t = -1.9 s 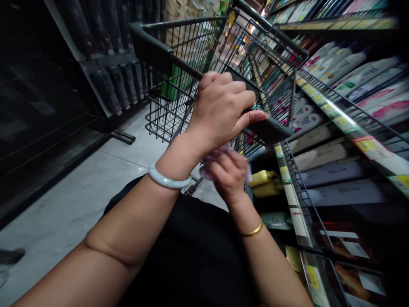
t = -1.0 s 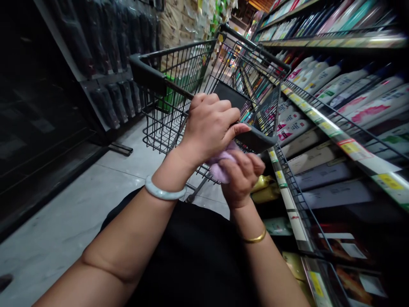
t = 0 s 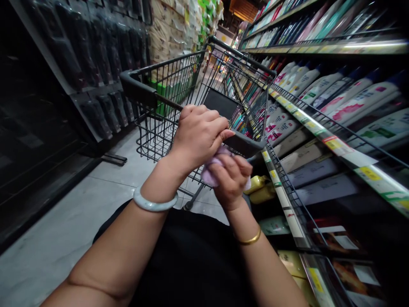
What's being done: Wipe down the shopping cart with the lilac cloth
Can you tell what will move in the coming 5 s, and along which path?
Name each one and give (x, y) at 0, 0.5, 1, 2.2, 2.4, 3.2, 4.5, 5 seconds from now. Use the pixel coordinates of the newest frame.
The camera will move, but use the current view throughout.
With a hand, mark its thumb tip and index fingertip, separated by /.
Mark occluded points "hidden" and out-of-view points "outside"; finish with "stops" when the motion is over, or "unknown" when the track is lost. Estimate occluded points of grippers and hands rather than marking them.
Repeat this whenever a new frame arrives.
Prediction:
black wire shopping cart: (201, 109) (210, 113) (219, 112) (224, 120) (223, 121) (220, 120) (219, 112) (218, 112)
lilac cloth: (216, 169) (226, 164) (239, 154) (218, 166) (227, 166) (212, 180) (222, 140) (229, 140)
left hand: (237, 133)/(224, 133) (217, 118)/(209, 124) (233, 133)/(239, 133) (227, 131)/(224, 131) (227, 129)/(224, 130) (225, 126)/(221, 127) (215, 121)/(212, 121) (213, 120)/(213, 123)
right hand: (208, 168)/(206, 168) (222, 165)/(223, 164) (240, 152)/(238, 152) (211, 170)/(211, 171) (219, 172)/(221, 169) (205, 184)/(203, 181) (218, 142)/(218, 140) (216, 148)/(214, 146)

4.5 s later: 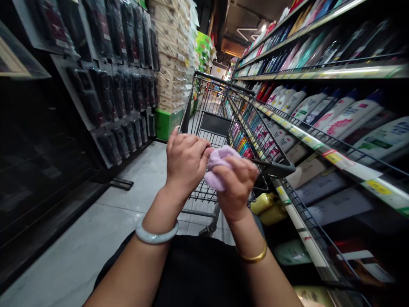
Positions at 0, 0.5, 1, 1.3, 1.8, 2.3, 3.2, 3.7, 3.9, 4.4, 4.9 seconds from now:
black wire shopping cart: (217, 141) (217, 141) (217, 142) (219, 141) (219, 141) (219, 142) (221, 140) (223, 140) (230, 139) (247, 139) (265, 145)
lilac cloth: (222, 165) (229, 164) (217, 184) (216, 194) (216, 186) (215, 188) (238, 185) (221, 190) (228, 163) (240, 167) (244, 167)
left hand: (214, 149)/(212, 148) (213, 149)/(213, 150) (215, 147)/(212, 151) (214, 146)/(212, 150) (214, 147)/(212, 150) (214, 147)/(213, 150) (209, 149)/(211, 151) (210, 151)/(215, 151) (210, 153)/(214, 153) (235, 161)/(234, 158) (240, 164)/(227, 170)
right hand: (219, 168)/(218, 166) (217, 173)/(216, 171) (208, 186)/(205, 185) (198, 192)/(197, 191) (206, 190)/(205, 189) (208, 190)/(207, 190) (204, 186)/(206, 184) (206, 180)/(202, 182) (219, 167)/(218, 165) (241, 173)/(237, 169) (243, 179)/(242, 173)

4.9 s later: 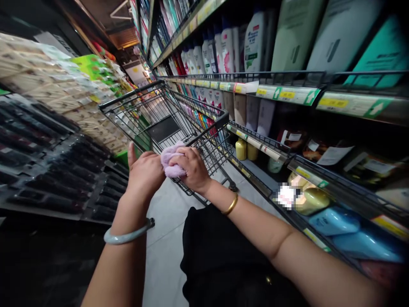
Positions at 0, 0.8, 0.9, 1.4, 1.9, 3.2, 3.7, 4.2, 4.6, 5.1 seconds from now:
black wire shopping cart: (173, 136) (172, 138) (172, 138) (172, 138) (173, 141) (171, 141) (167, 147) (165, 148) (161, 150) (158, 152)
lilac cloth: (173, 159) (210, 156) (211, 151) (218, 160) (238, 158) (241, 163) (244, 156) (248, 160) (249, 159) (247, 164)
left hand: (169, 160)/(167, 169) (192, 156)/(188, 167) (196, 156)/(196, 162) (199, 163)/(189, 165) (215, 159)/(203, 166) (223, 162)/(211, 169) (230, 157)/(216, 165) (235, 157)/(220, 162) (224, 157)/(219, 153) (200, 156)/(191, 162)
right hand: (178, 166)/(175, 163) (210, 160)/(209, 156) (209, 158)/(210, 153) (213, 166)/(215, 163) (236, 158)/(237, 153) (239, 161)/(241, 155) (239, 152)/(243, 151) (247, 162)/(249, 159) (247, 163)/(250, 161) (247, 168)/(249, 163)

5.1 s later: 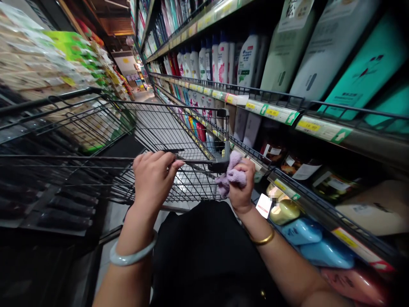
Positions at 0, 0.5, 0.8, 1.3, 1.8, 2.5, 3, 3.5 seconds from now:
black wire shopping cart: (137, 152) (138, 153) (121, 160) (113, 169) (112, 171) (102, 174) (91, 177) (89, 175)
lilac cloth: (231, 174) (226, 185) (223, 179) (227, 191) (225, 187) (221, 179) (216, 153) (211, 142)
left hand: (185, 161)/(174, 167) (185, 160)/(175, 167) (191, 156)/(181, 163) (197, 154)/(188, 162) (197, 153)/(191, 160) (194, 155)/(188, 161) (193, 156)/(187, 161) (191, 158)/(186, 164)

